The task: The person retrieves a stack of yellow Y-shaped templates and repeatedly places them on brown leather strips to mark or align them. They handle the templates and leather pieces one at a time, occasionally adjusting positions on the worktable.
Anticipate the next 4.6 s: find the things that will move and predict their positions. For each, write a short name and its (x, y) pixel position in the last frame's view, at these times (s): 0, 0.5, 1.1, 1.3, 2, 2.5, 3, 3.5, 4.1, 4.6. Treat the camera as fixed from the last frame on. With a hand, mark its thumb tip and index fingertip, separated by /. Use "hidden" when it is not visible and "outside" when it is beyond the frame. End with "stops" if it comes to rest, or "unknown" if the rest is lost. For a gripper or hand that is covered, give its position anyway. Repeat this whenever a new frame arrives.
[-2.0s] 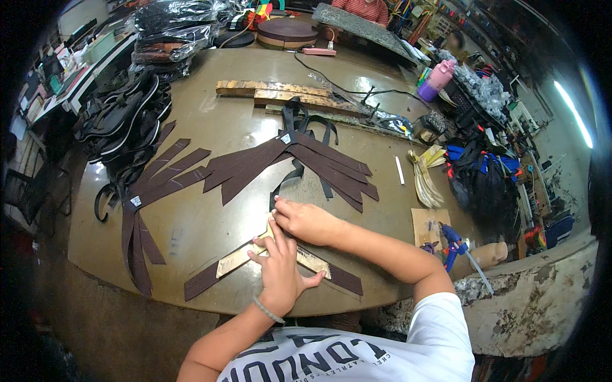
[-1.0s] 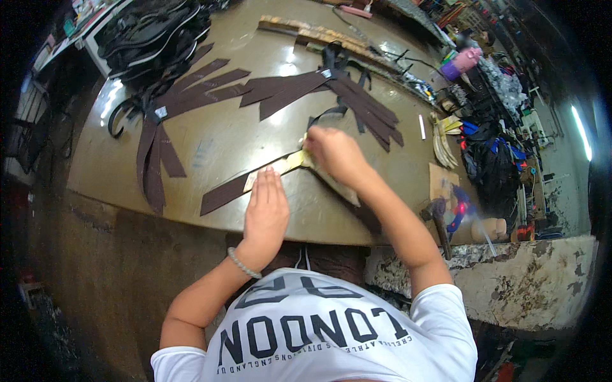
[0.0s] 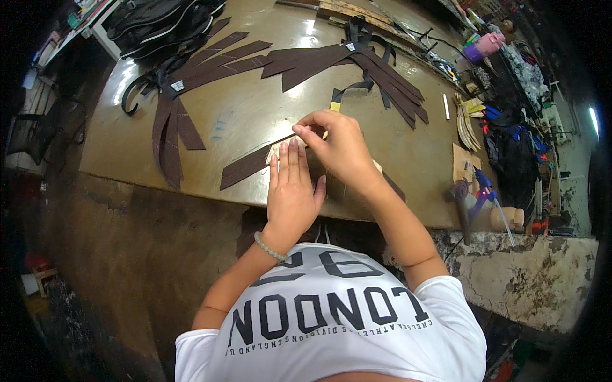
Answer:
yellow Y-shaped template: (334, 109) (331, 129) (329, 130) (332, 114) (333, 132) (334, 138) (350, 157) (400, 152) (376, 165) (371, 186)
white marking chalk: hidden hidden hidden hidden hidden hidden hidden (405, 161) (391, 175) (378, 202)
brown Y-shaped strap with black tail: (287, 139) (287, 139) (287, 139) (287, 139) (287, 139) (287, 139) (345, 150) (207, 46) (185, 71) (185, 71)
left hand: (321, 179)/(301, 147) (322, 181)/(302, 152) (327, 185)/(314, 152) (324, 182)/(303, 152) (267, 139)/(269, 129) (323, 153)/(320, 131) (331, 166)/(333, 147) (197, 70)/(193, 52) (338, 58)/(335, 41) (338, 71)/(333, 63)
right hand: (293, 136)/(294, 130) (275, 145)/(276, 138) (270, 161)/(275, 156) (283, 130)/(292, 129) (286, 210)/(278, 199) (539, 226)/(544, 230) (383, 152)/(396, 143) (401, 160)/(403, 173) (384, 182)/(392, 168) (374, 206)/(381, 199)

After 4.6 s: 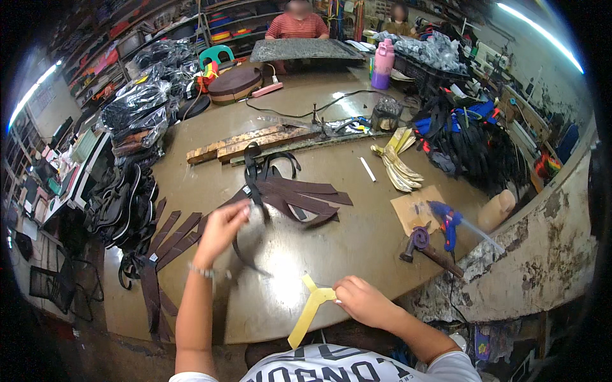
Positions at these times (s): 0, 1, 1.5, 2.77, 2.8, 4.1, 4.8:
yellow Y-shaped template: (318, 295) (277, 267) (274, 267) (271, 268) (272, 267) stops
white marking chalk: (337, 301) (298, 274) (298, 277) (305, 278) (304, 279) (328, 282) (269, 246)
brown Y-shaped strap with black tail: (251, 200) (270, 261) (267, 261) (273, 264) stops
left hand: (248, 215)/(246, 206) (247, 301)/(242, 287) (257, 293)/(251, 281) (263, 290)/(257, 279) (269, 289)/(261, 276) (317, 283)/(277, 251) (321, 287)/(280, 253)
right hand: (334, 306)/(338, 298) (296, 279)/(297, 268) (294, 280)/(297, 271) (292, 281)/(295, 271) (292, 282)/(294, 271) (333, 300)/(331, 289) (281, 245)/(274, 240)

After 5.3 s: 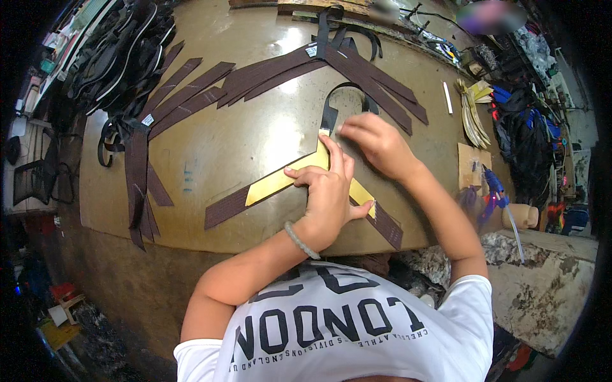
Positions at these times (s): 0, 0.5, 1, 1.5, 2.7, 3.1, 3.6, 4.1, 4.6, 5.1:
yellow Y-shaped template: (322, 157) (321, 162) (322, 159) (321, 159) (337, 151) (323, 150) stops
white marking chalk: (338, 132) (321, 132) (323, 131) (306, 119) (342, 134) (321, 139) (320, 144) (290, 177) (285, 181) (288, 169)
left hand: (361, 204)/(329, 147) (273, 199)/(277, 181) (308, 215)/(276, 181) (331, 223)/(281, 181) (325, 234)/(308, 179) (328, 213)/(311, 170) (325, 222)/(307, 174) (308, 245)/(289, 189) unknown
right hand: (348, 140)/(340, 124) (326, 143)/(328, 138) (327, 134)/(328, 129) (310, 124)/(312, 112) (347, 138)/(346, 127) (326, 142)/(326, 132) (323, 149)/(323, 142) (293, 185)/(293, 174) (288, 189)/(289, 180) (293, 173)/(293, 167)

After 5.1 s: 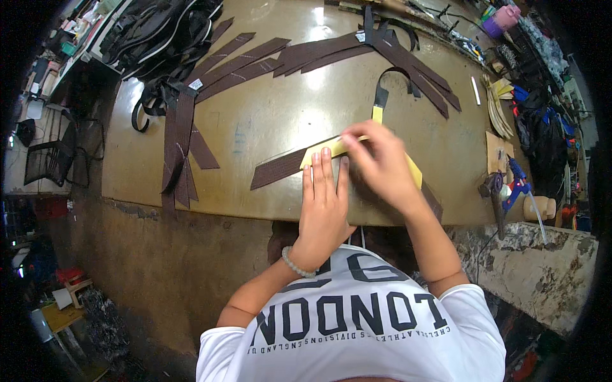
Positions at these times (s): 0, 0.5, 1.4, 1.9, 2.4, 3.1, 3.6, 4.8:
yellow Y-shaped template: (373, 128) (376, 135) (387, 136) (457, 132) (411, 155) (384, 183) (370, 129) (356, 119)
white marking chalk: (344, 137) (367, 146) (400, 161) (457, 161) (436, 172) (402, 192) (395, 148) (437, 137)
brown Y-shaped strap with black tail: (373, 125) (373, 125) (377, 129) (164, 107) stops
brown Y-shaped strap with black tail: (368, 36) (368, 36) (368, 36) (368, 36) (365, 37) (364, 121) stops
left hand: (355, 218)/(340, 163) (363, 211)/(354, 168) (355, 145)/(356, 123) (161, 108)/(150, 101) (353, 47)/(348, 34) (328, 156)/(322, 122) (269, 167)/(277, 144) (354, 138)/(356, 117)
right hand: (350, 140)/(348, 135) (311, 163)/(312, 152) (393, 160)/(407, 155) (451, 154)/(457, 157) (422, 177)/(433, 163) (392, 200)/(400, 186) (382, 152)/(389, 137) (430, 136)/(423, 136)

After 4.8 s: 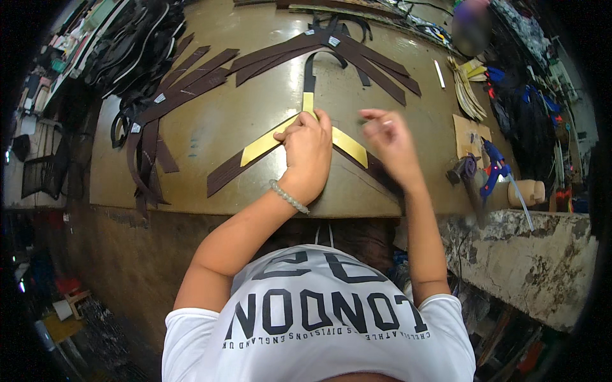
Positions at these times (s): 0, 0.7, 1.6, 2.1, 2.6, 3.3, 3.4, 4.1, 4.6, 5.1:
yellow Y-shaped template: (307, 116) (303, 122) (310, 119) (313, 121) (307, 118) (313, 118) (312, 119) (309, 120) (270, 68) (342, 80)
white marking chalk: (385, 123) (371, 152) (358, 114) (308, 96) (307, 94) (321, 111) (323, 114) (338, 134) (352, 110) (366, 87)
brown Y-shaped strap with black tail: (307, 114) (307, 114) (307, 114) (307, 114) (307, 114) (307, 114) (307, 114) (307, 114) (271, 88) (226, 80)
left hand: (306, 134)/(307, 113) (348, 151)/(310, 109) (354, 158)/(318, 106) (356, 161)/(320, 108) (340, 147)/(311, 114) (314, 181)/(295, 149) (313, 181)/(295, 147) (285, 146)/(271, 127) (243, 101)/(238, 77) (207, 106)/(201, 85)
right hand: (376, 122)/(372, 124) (376, 155)/(375, 149) (360, 118)/(361, 111) (318, 99)/(311, 91) (311, 93)/(311, 88) (257, 151)/(256, 144) (258, 156)/(257, 148) (339, 118)/(340, 130) (379, 112)/(384, 123) (342, 98)/(348, 96)

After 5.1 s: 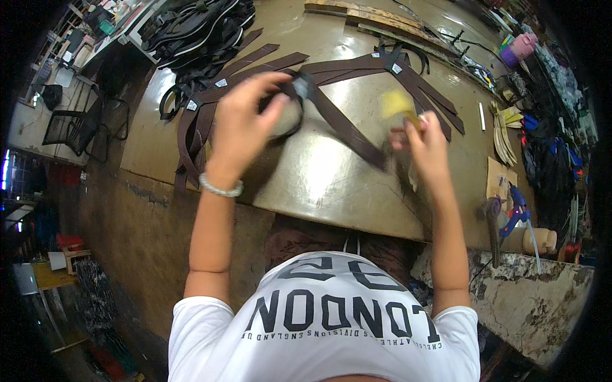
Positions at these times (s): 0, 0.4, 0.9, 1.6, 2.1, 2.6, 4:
yellow Y-shaped template: (402, 108) (437, 154) (417, 166) (379, 149) (380, 144) (378, 145) (372, 142)
white marking chalk: (422, 118) (435, 173) (441, 176) (405, 155) (398, 171) (392, 178) (414, 204)
brown Y-shaped strap with black tail: (303, 83) (190, 104) (198, 101) stops
brown Y-shaped strap with black tail: (391, 62) (391, 62) (389, 64) (382, 140) stops
left hand: (278, 102)/(276, 81) (191, 108)/(181, 101) (374, 69)/(380, 55) (356, 146)/(349, 123) (351, 157)/(362, 145) (351, 153)/(358, 144) (405, 190)/(385, 142)
right hand: (399, 124)/(404, 124) (422, 159)/(427, 180) (434, 185)/(442, 175) (398, 169)/(407, 163) (391, 172)/(400, 161) (384, 178)/(397, 163) (421, 214)/(421, 204)

